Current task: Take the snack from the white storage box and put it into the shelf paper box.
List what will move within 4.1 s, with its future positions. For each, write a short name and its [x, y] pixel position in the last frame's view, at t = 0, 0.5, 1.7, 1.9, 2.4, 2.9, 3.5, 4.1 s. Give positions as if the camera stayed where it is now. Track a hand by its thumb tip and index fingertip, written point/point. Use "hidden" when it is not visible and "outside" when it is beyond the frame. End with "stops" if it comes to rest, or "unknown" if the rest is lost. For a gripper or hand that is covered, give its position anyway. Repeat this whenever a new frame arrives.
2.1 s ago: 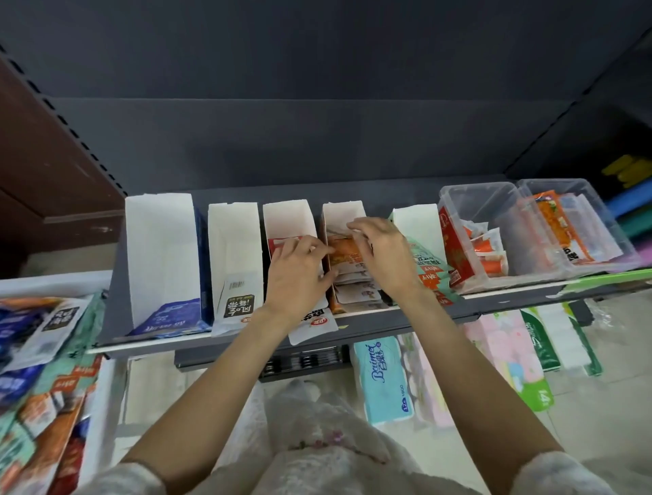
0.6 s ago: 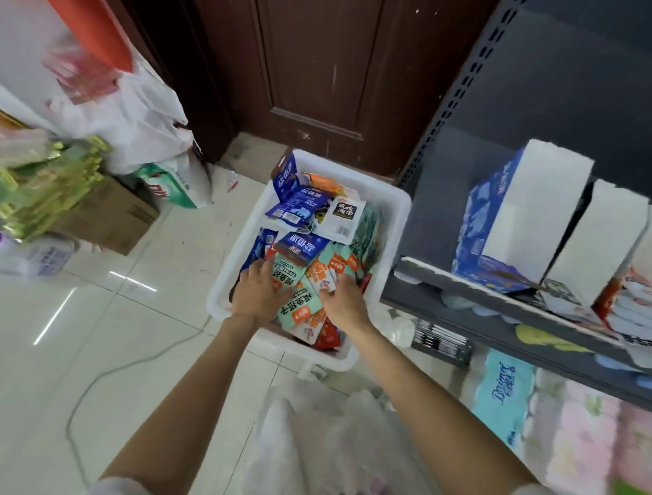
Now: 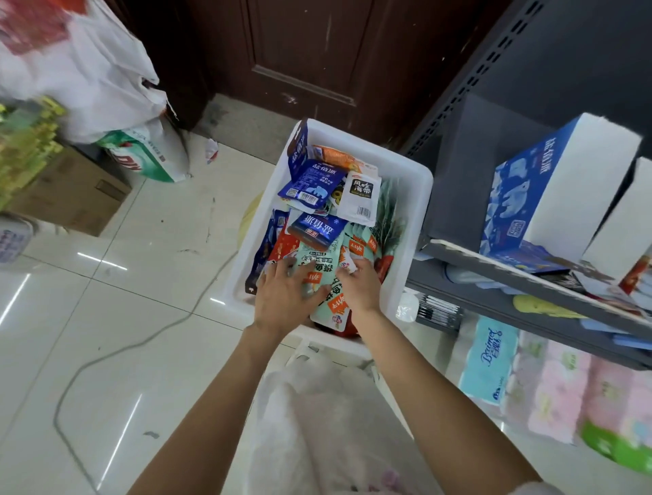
mint green snack packet: [320, 274] [347, 276] [388, 233] [390, 235] [483, 274] outside outside outside
mint green snack packet: [332, 306] [358, 315] [360, 300] [363, 298] [439, 288] outside outside outside
orange and white snack packet: hidden hidden [341, 191] [342, 192] [450, 191] outside outside outside
orange and white snack packet: hidden hidden [308, 192] [309, 195] [422, 184] outside outside outside
left hand: [329, 282]/[312, 258] [306, 270]/[300, 255] [346, 245]/[348, 226] [350, 240]/[348, 222] [434, 241]/[433, 224] outside outside outside
right hand: [336, 263]/[346, 261] [363, 275]/[368, 275] [392, 263]/[382, 264] [399, 263]/[392, 265] [523, 307]/[521, 276] outside outside outside

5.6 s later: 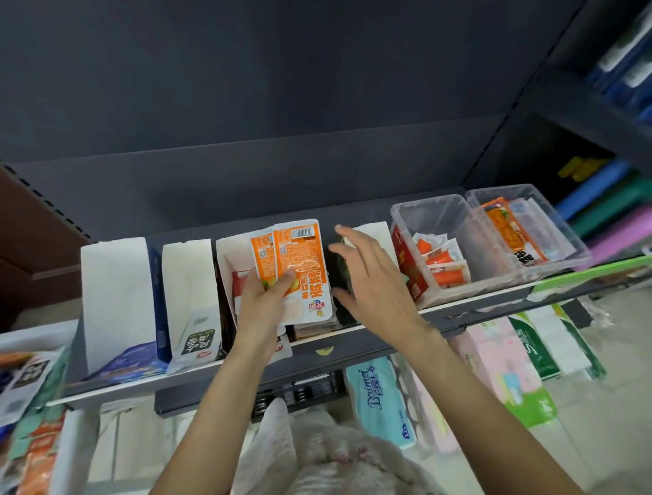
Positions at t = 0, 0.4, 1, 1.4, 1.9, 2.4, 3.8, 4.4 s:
orange and white snack packet: [303, 270] [317, 238] [354, 203] [296, 229] [298, 242] [295, 246] stops
orange and white snack packet: [265, 257] [291, 242] [289, 234] [298, 244] [300, 254] [297, 258] stops
left hand: [292, 267]/[288, 257] [257, 234]/[275, 241] [276, 240]/[276, 229] [298, 276]/[300, 265] [291, 266]/[295, 254] [147, 403]/[157, 396] outside outside
right hand: [334, 292]/[328, 247] [323, 244]/[327, 233] [354, 211]/[351, 203] [309, 224]/[302, 220] [315, 234]/[308, 219] [234, 355]/[219, 349] outside/[30, 465] outside/[7, 471]

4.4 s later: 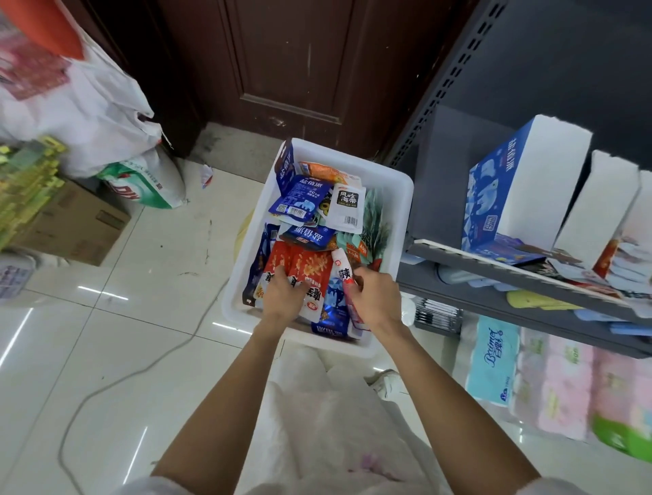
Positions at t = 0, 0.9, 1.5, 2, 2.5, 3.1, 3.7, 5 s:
red and white konjac packet with barcode: [346, 286] [389, 265] [570, 312] outside outside outside [647, 228] hidden
orange and white snack packet: hidden [381, 232] [601, 278] outside outside outside outside outside
red and white konjac packet: [309, 281] [354, 230] [558, 258] outside outside outside [651, 191] outside
red and white konjac packet: hidden [329, 228] [527, 253] [631, 272] [633, 206] [620, 184] [618, 187] outside
red and white konjac packet: hidden [315, 229] [515, 254] [622, 274] [626, 204] [612, 183] [608, 184] outside
red and white konjac packet: hidden [301, 227] [507, 250] [616, 273] [621, 200] [608, 175] [604, 176] outside
left hand: [310, 277]/[289, 266] [369, 278]/[349, 241] [567, 292]/[560, 270] outside/[650, 279] outside outside/[635, 196] outside/[635, 199] outside
right hand: [351, 278]/[351, 270] [407, 267]/[407, 256] [587, 308]/[602, 303] outside outside outside outside outside

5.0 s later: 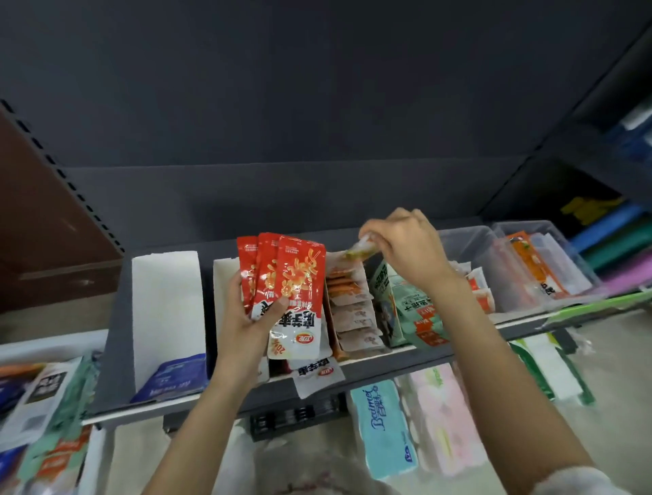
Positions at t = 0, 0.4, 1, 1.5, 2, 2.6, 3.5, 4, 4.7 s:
orange and white snack packet: [362, 248] [334, 262] [344, 263] stops
red and white konjac packet: [298, 296] [278, 290] [294, 295] [303, 295] [297, 300] hidden hidden hidden hidden
red and white konjac packet: [270, 270] [246, 269] [254, 285] [235, 318] [256, 300] [309, 283] [288, 270] [290, 302] hidden
red and white konjac packet: [260, 270] [236, 268] [233, 282] [192, 297] [211, 285] [233, 298] [243, 293] [323, 268] [287, 277]
red and white konjac packet: [248, 270] [223, 270] [219, 283] [159, 303] [178, 294] [189, 290] [201, 285] [234, 300] [220, 318]
left hand: [286, 292]/[258, 263] [265, 288]/[231, 263] [257, 295]/[233, 275] [222, 315]/[173, 293] [248, 299]/[196, 281] [234, 302]/[199, 279] [242, 295]/[211, 272] [238, 298]/[215, 274] [221, 316]/[205, 301]
right hand: [379, 235]/[362, 235] [343, 250]/[332, 251] [283, 327]/[305, 296] [328, 310]/[314, 288] [254, 333]/[272, 317] [320, 286]/[314, 275] [310, 276]/[304, 272] [335, 284]/[341, 279] [288, 256]/[279, 234]

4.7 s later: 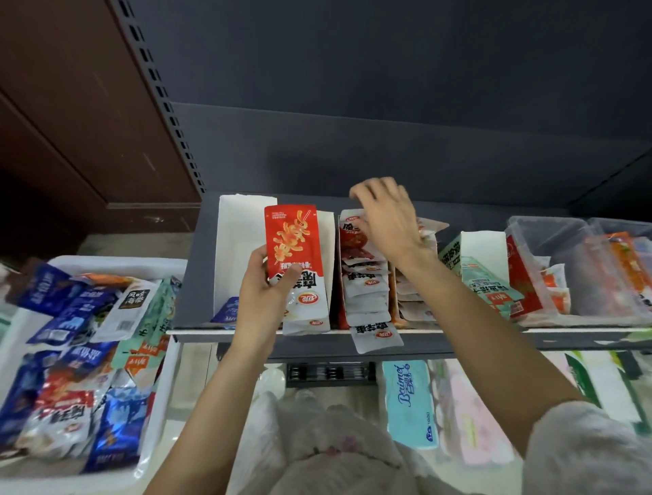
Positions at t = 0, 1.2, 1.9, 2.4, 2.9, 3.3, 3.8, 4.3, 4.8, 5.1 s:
red and white konjac packet: [295, 263] [355, 229] [362, 250] stops
mint green snack packet: hidden hidden hidden [170, 303] [170, 303] [165, 302] [126, 314] [106, 356] [375, 392] [639, 455]
mint green snack packet: hidden hidden hidden hidden hidden hidden hidden [33, 347] [278, 352] [462, 395]
mint green snack packet: hidden hidden hidden hidden hidden hidden hidden [47, 307] [235, 335] [426, 343]
left hand: [299, 261]/[285, 244] [357, 262]/[360, 247] [220, 355]/[223, 333] [42, 410]/[35, 398] [88, 375]/[87, 356] [91, 381]/[91, 355] [55, 350]/[82, 350] [60, 368]/[53, 333] [273, 368]/[257, 328] [452, 404]/[427, 349]
right hand: [361, 217]/[357, 192] [367, 209]/[355, 203] [315, 333]/[300, 327] [107, 410]/[101, 390] [133, 344]/[150, 312] [142, 335]/[150, 318] [111, 340]/[116, 332] [76, 391]/[96, 373] [376, 442]/[413, 436] outside

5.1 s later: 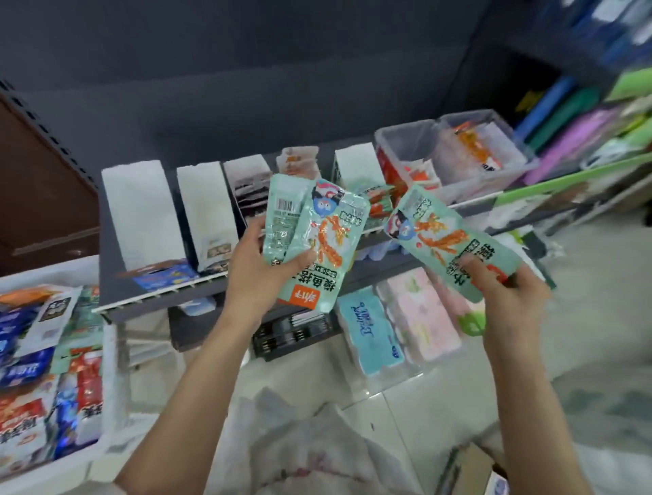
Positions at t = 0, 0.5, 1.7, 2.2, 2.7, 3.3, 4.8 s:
mint green snack packet: [450, 243] [414, 158] [375, 176] hidden hidden hidden hidden
mint green snack packet: [324, 245] [344, 203] [385, 140] [363, 183] [370, 174] [370, 174] hidden
mint green snack packet: [285, 214] [311, 180] [319, 142] [337, 125] [368, 128] [356, 146] hidden
left hand: [317, 253]/[290, 220] [341, 200]/[318, 183] [329, 165]/[313, 137] [325, 137]/[317, 116] [362, 121]/[359, 113] [343, 139]/[335, 138] [13, 437]/outside
right hand: [465, 253]/[478, 252] [437, 159]/[427, 150] [407, 136]/[400, 132] [369, 178]/[358, 171] [377, 146]/[371, 127] [371, 141]/[372, 137] [60, 404]/[47, 385]

